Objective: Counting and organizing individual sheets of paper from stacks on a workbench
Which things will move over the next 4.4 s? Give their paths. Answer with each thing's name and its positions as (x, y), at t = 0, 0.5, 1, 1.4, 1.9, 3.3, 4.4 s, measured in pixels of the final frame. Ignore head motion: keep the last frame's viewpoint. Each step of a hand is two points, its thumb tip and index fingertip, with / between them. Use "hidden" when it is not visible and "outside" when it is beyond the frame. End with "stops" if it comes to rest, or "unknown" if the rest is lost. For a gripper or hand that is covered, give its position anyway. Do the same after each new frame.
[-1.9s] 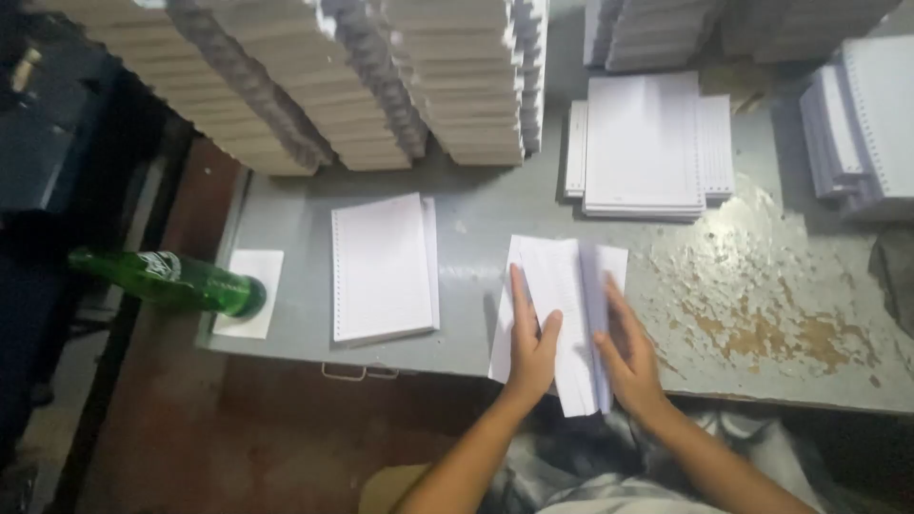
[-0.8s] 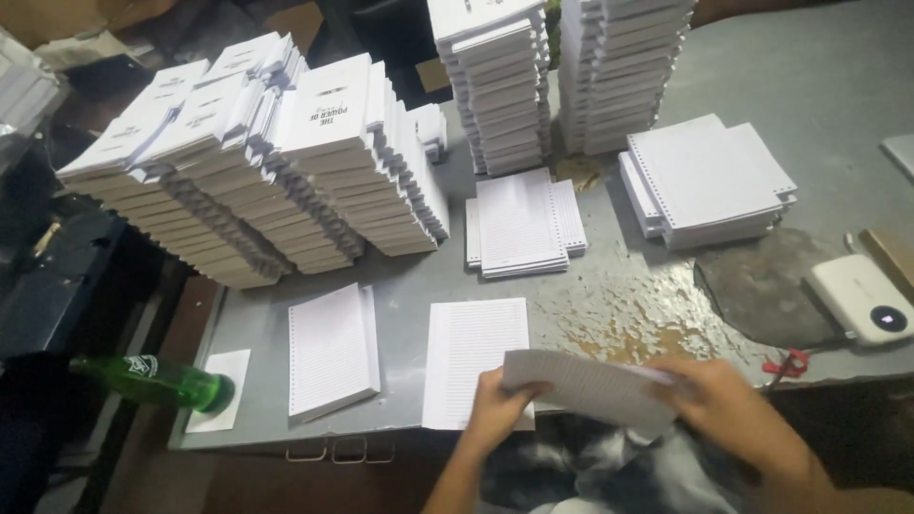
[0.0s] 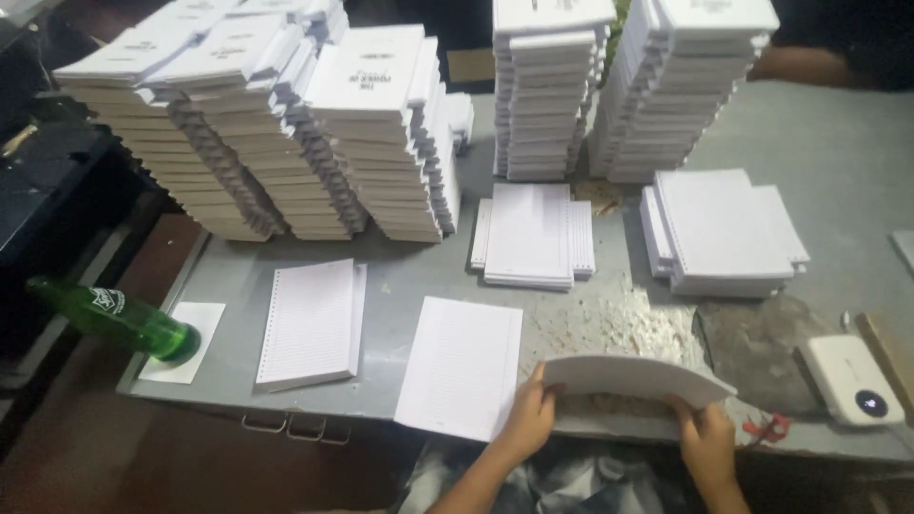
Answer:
bundle of punched lined sheets: (636, 378) (565, 232) (539, 228) (533, 229) (534, 225) (534, 223) (460, 387)
thin set of lined sheets: (458, 367) (466, 369) (472, 369) (464, 392) (298, 318) (306, 320) (306, 320)
left hand: (552, 387)/(557, 362) (431, 426)/(447, 451) (460, 409)/(464, 431) (442, 440)/(443, 434) (292, 374)/(294, 370) (404, 355)/(427, 358) (427, 375)/(436, 359)
right hand: (673, 403)/(683, 411) (611, 252)/(615, 251) (574, 239)/(592, 221) (587, 225)/(602, 214) (597, 227)/(592, 215) (549, 258)/(540, 244) (535, 261)/(568, 267)

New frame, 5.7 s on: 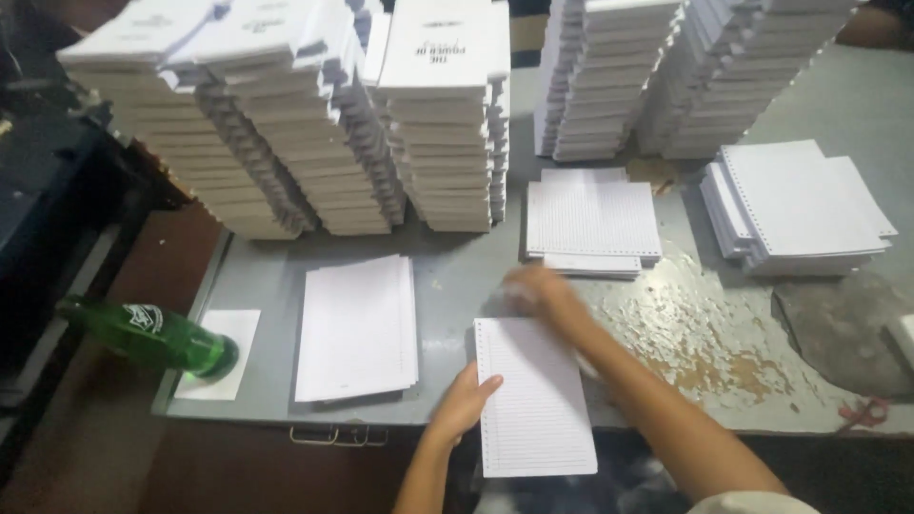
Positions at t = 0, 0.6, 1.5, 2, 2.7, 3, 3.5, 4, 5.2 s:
bundle of punched lined sheets: (533, 397) (532, 397) (535, 392) (535, 391) (539, 376) (544, 385) (543, 383) (535, 385) (545, 393)
left hand: (498, 377)/(503, 362) (499, 376)/(503, 360) (505, 369)/(499, 360) (506, 368)/(501, 359) (469, 353)/(488, 346) (491, 368)/(495, 359) (492, 365)/(496, 358) (473, 349)/(507, 349) (491, 369)/(495, 355)
right hand: (513, 287)/(501, 281) (608, 249)/(579, 223) (539, 247)/(567, 213) (559, 232)/(540, 203) (528, 382)/(511, 339) (588, 302)/(588, 298) (609, 260)/(626, 261) (589, 297)/(572, 296) (647, 215)/(639, 185)

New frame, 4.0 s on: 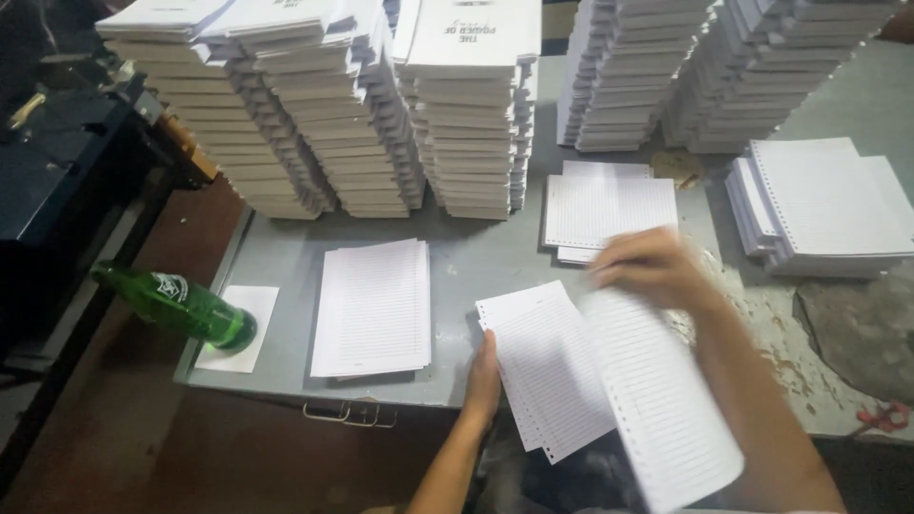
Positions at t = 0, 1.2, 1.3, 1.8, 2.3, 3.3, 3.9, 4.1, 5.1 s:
bundle of punched lined sheets: (546, 368) (555, 378) (556, 377) (568, 392) (621, 450) (652, 381) (657, 349) (647, 345) (654, 338)
left hand: (486, 330)/(518, 333) (503, 352)/(507, 339) (499, 352)/(502, 344) (519, 381)/(511, 369) (513, 445)/(526, 430) (594, 367)/(584, 341) (591, 358)/(591, 346) (584, 361)/(588, 341) (605, 349)/(593, 311)
right hand: (605, 281)/(588, 279) (667, 204)/(661, 173) (656, 249)/(662, 208) (654, 488)/(621, 456) (688, 469)/(673, 450) (703, 387)/(690, 341) (693, 353)/(718, 338) (687, 364)/(696, 345) (725, 359)/(713, 334)

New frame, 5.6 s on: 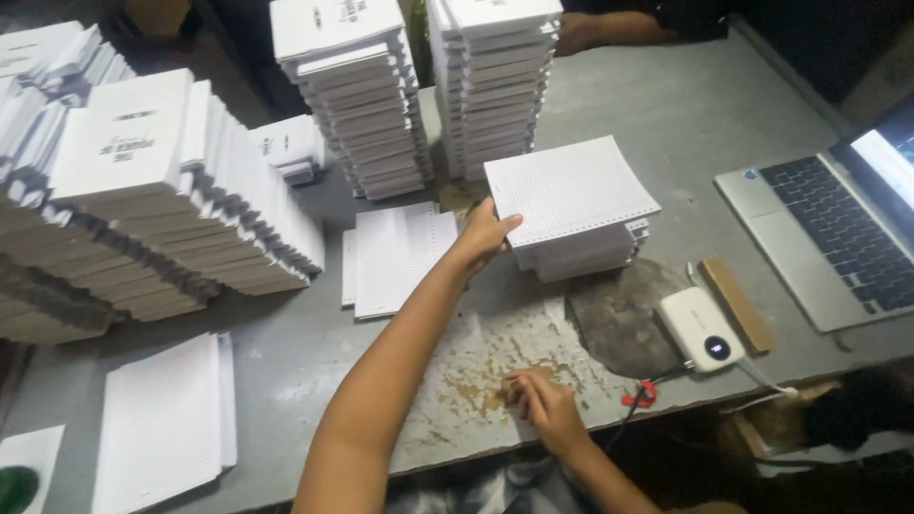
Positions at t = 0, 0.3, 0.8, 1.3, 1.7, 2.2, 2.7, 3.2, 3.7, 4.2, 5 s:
bundle of punched lined sheets: (396, 257) (396, 257) (396, 257) (396, 257) (397, 262) (352, 342) (357, 426) (354, 422) (355, 420) stops
left hand: (520, 216)/(514, 207) (528, 213)/(520, 202) (478, 232)/(473, 223) (395, 306)/(379, 286) (386, 306)/(372, 290) (326, 361)/(283, 310) (320, 433)/(331, 424) (317, 428)/(331, 415) (319, 426)/(333, 412) (325, 410)/(337, 414) (320, 410)/(334, 411)
right hand: (522, 381)/(506, 379) (522, 379)/(507, 378) (529, 381)/(517, 375) (431, 289)/(448, 278) (426, 291)/(449, 282) (380, 331)/(375, 326) (410, 297)/(403, 267) (407, 292)/(404, 283) (391, 295)/(385, 292) (381, 291)/(379, 290) (382, 283)/(373, 270)

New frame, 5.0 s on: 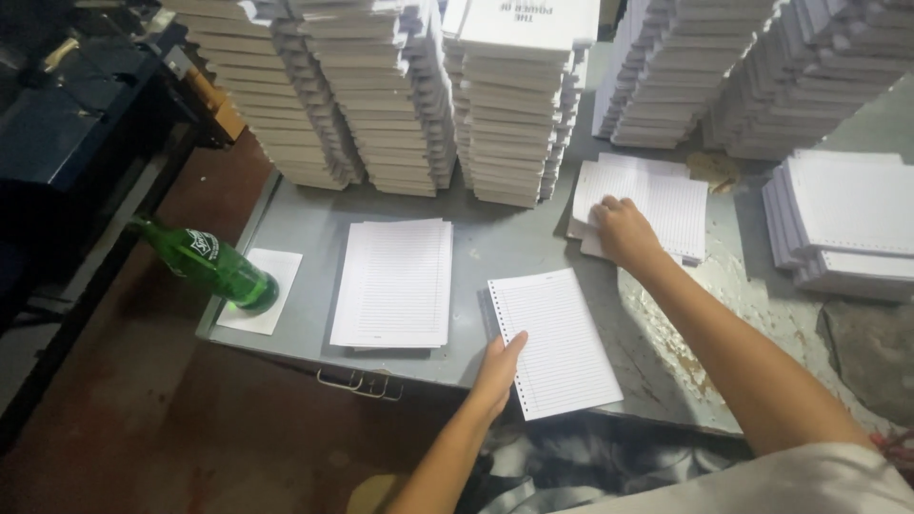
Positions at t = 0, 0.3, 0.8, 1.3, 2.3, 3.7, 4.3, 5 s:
bundle of punched lined sheets: (554, 343) (552, 342) (562, 341) (559, 353) (560, 354) (570, 368) (570, 358) (570, 360)
left hand: (528, 324)/(527, 330) (517, 335)/(525, 326) (526, 344)/(520, 321) (520, 334)/(525, 326) (519, 336)/(526, 328) (543, 339)/(535, 336) (509, 323)/(517, 320) (531, 335)/(535, 328)
right hand: (605, 229)/(598, 214) (643, 234)/(635, 235) (527, 362)/(522, 323) (653, 253)/(695, 252) (783, 228)/(780, 219) (645, 234)/(637, 221) (564, 381)/(557, 337) (641, 251)/(689, 247)

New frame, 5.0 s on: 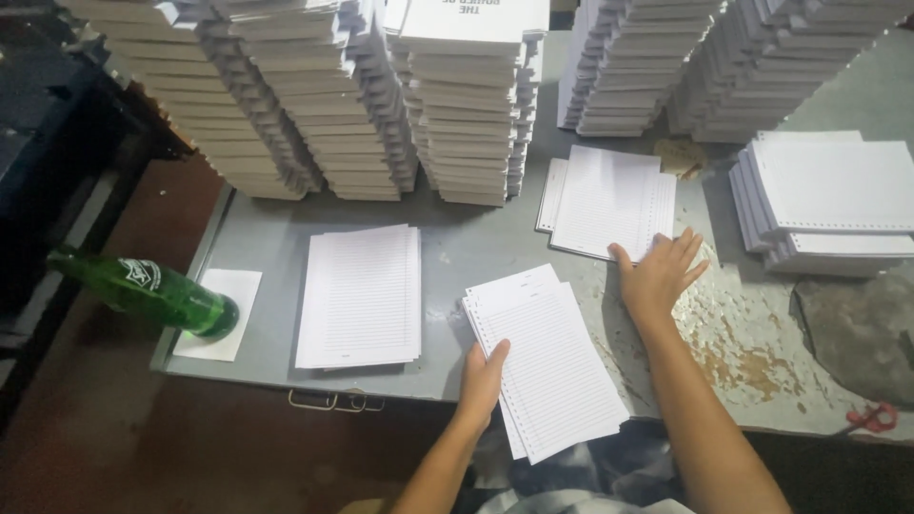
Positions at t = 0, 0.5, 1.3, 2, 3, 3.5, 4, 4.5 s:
bundle of punched lined sheets: (546, 364) (548, 365) (547, 368) (549, 366) (550, 367) (551, 368) (541, 383) (565, 389)
small sheaf of punched sheets: (606, 203) (606, 199) (601, 206) (622, 191) (624, 191) (623, 187) (644, 432) (572, 405)
left hand: (505, 342)/(509, 332) (509, 334)/(508, 339) (506, 343)/(509, 335) (509, 342)/(511, 332) (509, 343)/(509, 331) (511, 346)/(511, 332) (514, 351)/(518, 341) (528, 354)/(522, 340)
right hand: (612, 244)/(660, 237) (614, 247)/(646, 245) (628, 246)/(625, 234) (638, 221)/(673, 228) (639, 225)/(673, 228) (629, 228)/(661, 205) (657, 324)/(628, 301) (619, 354)/(621, 348)

